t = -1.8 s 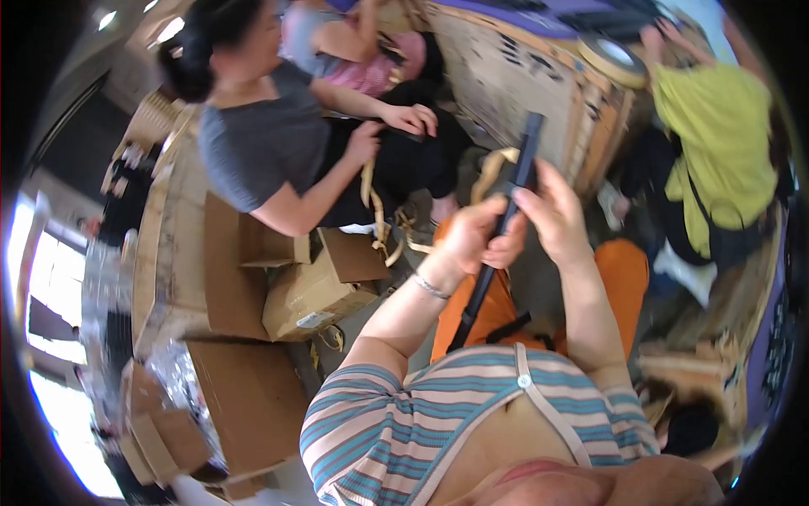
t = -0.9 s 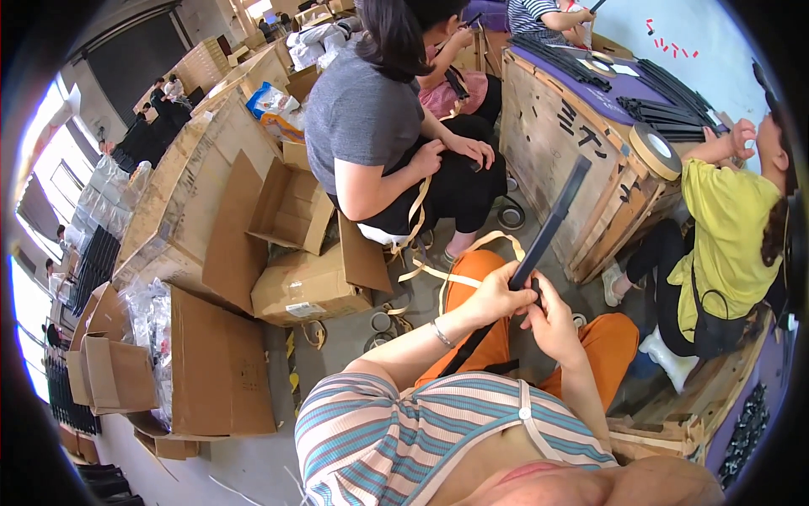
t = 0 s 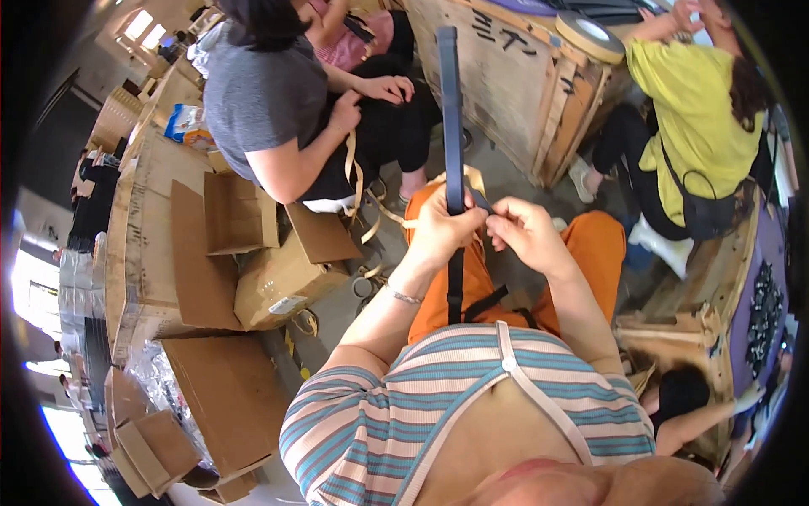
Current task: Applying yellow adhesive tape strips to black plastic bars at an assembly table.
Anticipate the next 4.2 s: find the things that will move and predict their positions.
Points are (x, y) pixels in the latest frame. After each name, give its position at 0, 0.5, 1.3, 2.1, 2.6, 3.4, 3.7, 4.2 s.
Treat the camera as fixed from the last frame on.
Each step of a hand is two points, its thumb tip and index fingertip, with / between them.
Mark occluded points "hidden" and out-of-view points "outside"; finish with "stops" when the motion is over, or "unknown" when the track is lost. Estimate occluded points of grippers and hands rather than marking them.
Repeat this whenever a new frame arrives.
black plastic bar: (455, 202) (468, 212) (476, 191) (475, 195) (473, 198) (459, 189) (461, 190) (467, 175)
yellow-backed black tape strip: (478, 192) (509, 183) (498, 184) (493, 188) (488, 191) (471, 192) (476, 194) (490, 177)
left hand: (482, 209)/(469, 202) (457, 205)/(487, 216) (463, 198)/(487, 212) (462, 200)/(486, 217) (462, 204)/(481, 222) (461, 199)/(463, 192) (467, 202)/(461, 198) (465, 182)/(472, 192)
right hand: (490, 220)/(490, 227) (525, 198)/(532, 209) (511, 189)/(509, 197) (495, 180)/(499, 191) (487, 177)/(498, 191) (477, 184)/(486, 191) (480, 186)/(491, 190) (507, 178)/(513, 187)

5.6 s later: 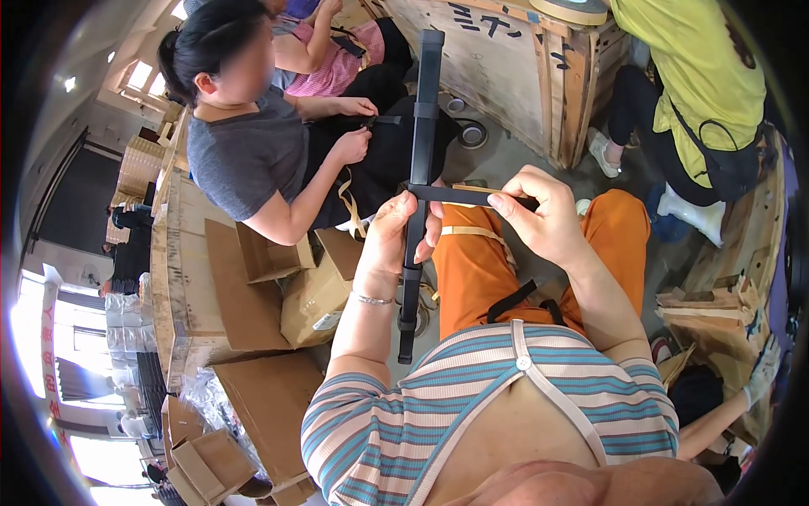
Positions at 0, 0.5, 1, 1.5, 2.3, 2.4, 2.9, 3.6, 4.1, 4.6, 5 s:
black plastic bar: (418, 200) (434, 194) (445, 185) (452, 186) (458, 183) (459, 183) (463, 188) (460, 185) (461, 188) stops
yellow-backed black tape strip: (465, 197) (472, 196) (481, 198) (477, 198) (480, 194) (481, 193) (481, 201) (484, 195) (484, 198) (491, 197) (492, 196)
left hand: (402, 192)/(437, 211) (423, 184)/(443, 201) (441, 181)/(450, 205) (454, 183)/(458, 207) (460, 186)/(466, 203) (462, 187)/(467, 204) (462, 194)/(466, 212) (451, 185)/(466, 203) (458, 189)/(468, 204) (461, 188)/(473, 206) (455, 188)/(477, 197)
right hand: (496, 199)/(505, 201) (498, 195)/(509, 199) (502, 197)/(510, 201) (489, 198)/(494, 195) (477, 198)/(477, 187) (478, 200)/(477, 188) (476, 205)/(481, 199) (474, 196)/(483, 197) (475, 196)/(485, 197) (483, 194)/(491, 197) (483, 195)/(493, 198)

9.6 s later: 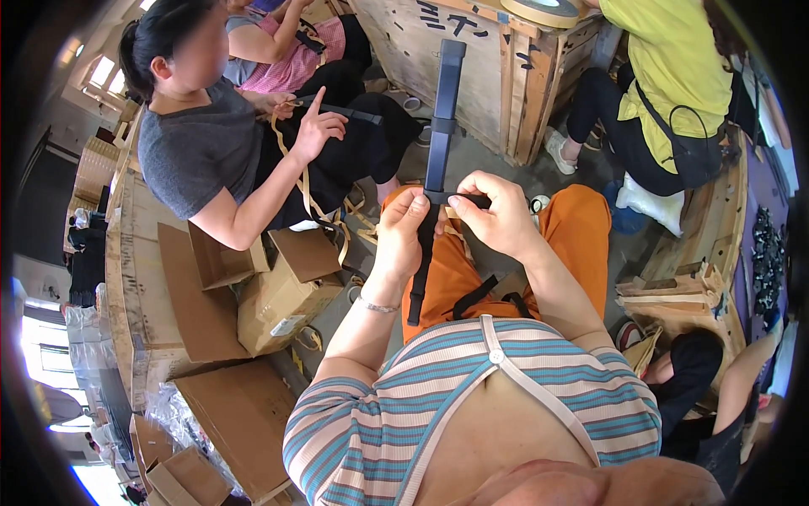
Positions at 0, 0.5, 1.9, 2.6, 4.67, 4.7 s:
black plastic bar: (434, 194) (436, 202) (428, 178) (431, 172) (455, 158) (456, 158)
yellow-backed black tape strip: (464, 200) (461, 211) (458, 226) (465, 222) (485, 185) (488, 185)
left hand: (422, 193)/(435, 198) (418, 194)/(440, 209) (407, 164)/(443, 180) (439, 161)/(446, 168) (443, 141)/(463, 140) (446, 142)/(464, 138)
right hand: (458, 198)/(467, 200) (452, 213)/(463, 210) (464, 198)/(468, 210) (482, 192)/(486, 201) (492, 146)/(498, 157) (494, 145)/(499, 156)

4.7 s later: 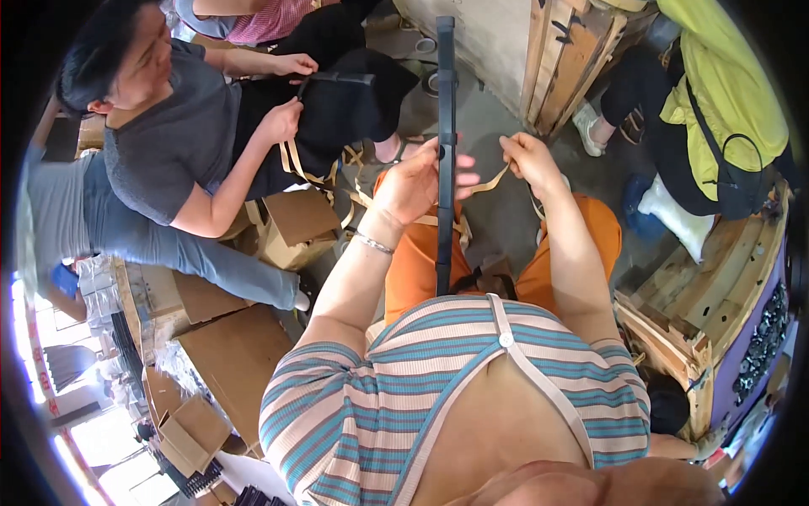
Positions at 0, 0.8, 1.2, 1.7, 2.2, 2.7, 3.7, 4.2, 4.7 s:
black plastic bar: (446, 162) outside outside outside stops
yellow-backed black tape strip: (487, 185) (445, 203) (440, 196) (453, 193) (433, 193) (465, 190) (428, 224) (430, 216) (442, 198)
black plastic bar: hidden hidden hidden outside hidden (407, 44) (348, 212) (398, 226) (399, 217)
left hand: (433, 147)/(459, 138) outside outside outside outside (428, 135)/(429, 130) (330, 224)/(383, 225) (384, 238)/(419, 244) unknown
right hand: (501, 138)/(506, 152) (475, 152)/(479, 162) (460, 158)/(467, 170) (462, 163)/(467, 175) (461, 155)/(466, 164) (480, 166)/(486, 169) (461, 188)/(471, 194) (443, 201)/(455, 198) (447, 172)/(467, 181)

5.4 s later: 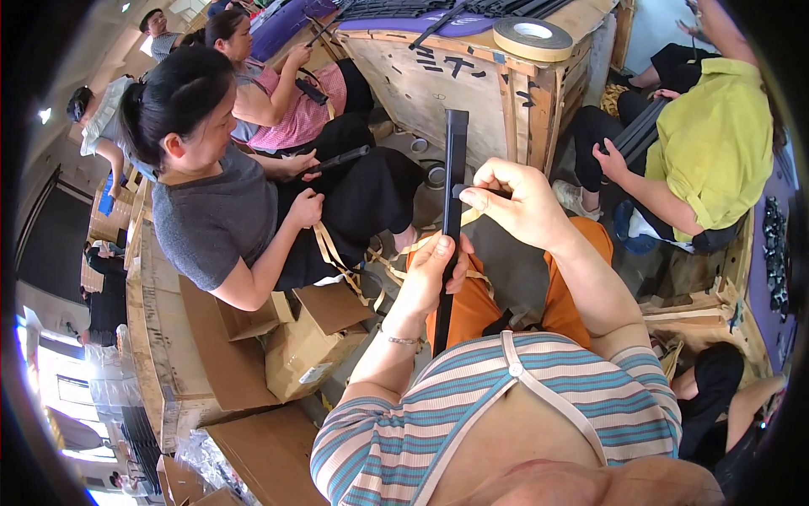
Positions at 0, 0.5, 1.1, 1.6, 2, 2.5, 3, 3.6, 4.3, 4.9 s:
yellow-backed black tape strip: (470, 213) (467, 219) (463, 220) (462, 225) (461, 234) (463, 238) (465, 239) (484, 249) (488, 258) (491, 266)
black plastic bar: (450, 230) (450, 233) (449, 232) (446, 235) (444, 235) (438, 241) (438, 241) (426, 246) (423, 247) (427, 256)
left hand: (445, 234)/(466, 249) (448, 234)/(467, 247) (445, 232)/(466, 247) (443, 238)/(464, 251) (446, 239)/(460, 247) (428, 235)/(450, 255) (446, 244)/(443, 248) (414, 246)/(442, 259) (418, 233)/(438, 239) (412, 237)/(441, 244)
right hand: (470, 194)/(483, 196) (461, 202)/(476, 205) (453, 205)/(469, 206) (452, 206)/(467, 209) (449, 202)/(465, 206) (457, 214)/(471, 216) (462, 213)/(483, 215) (487, 219)/(505, 224) unknown

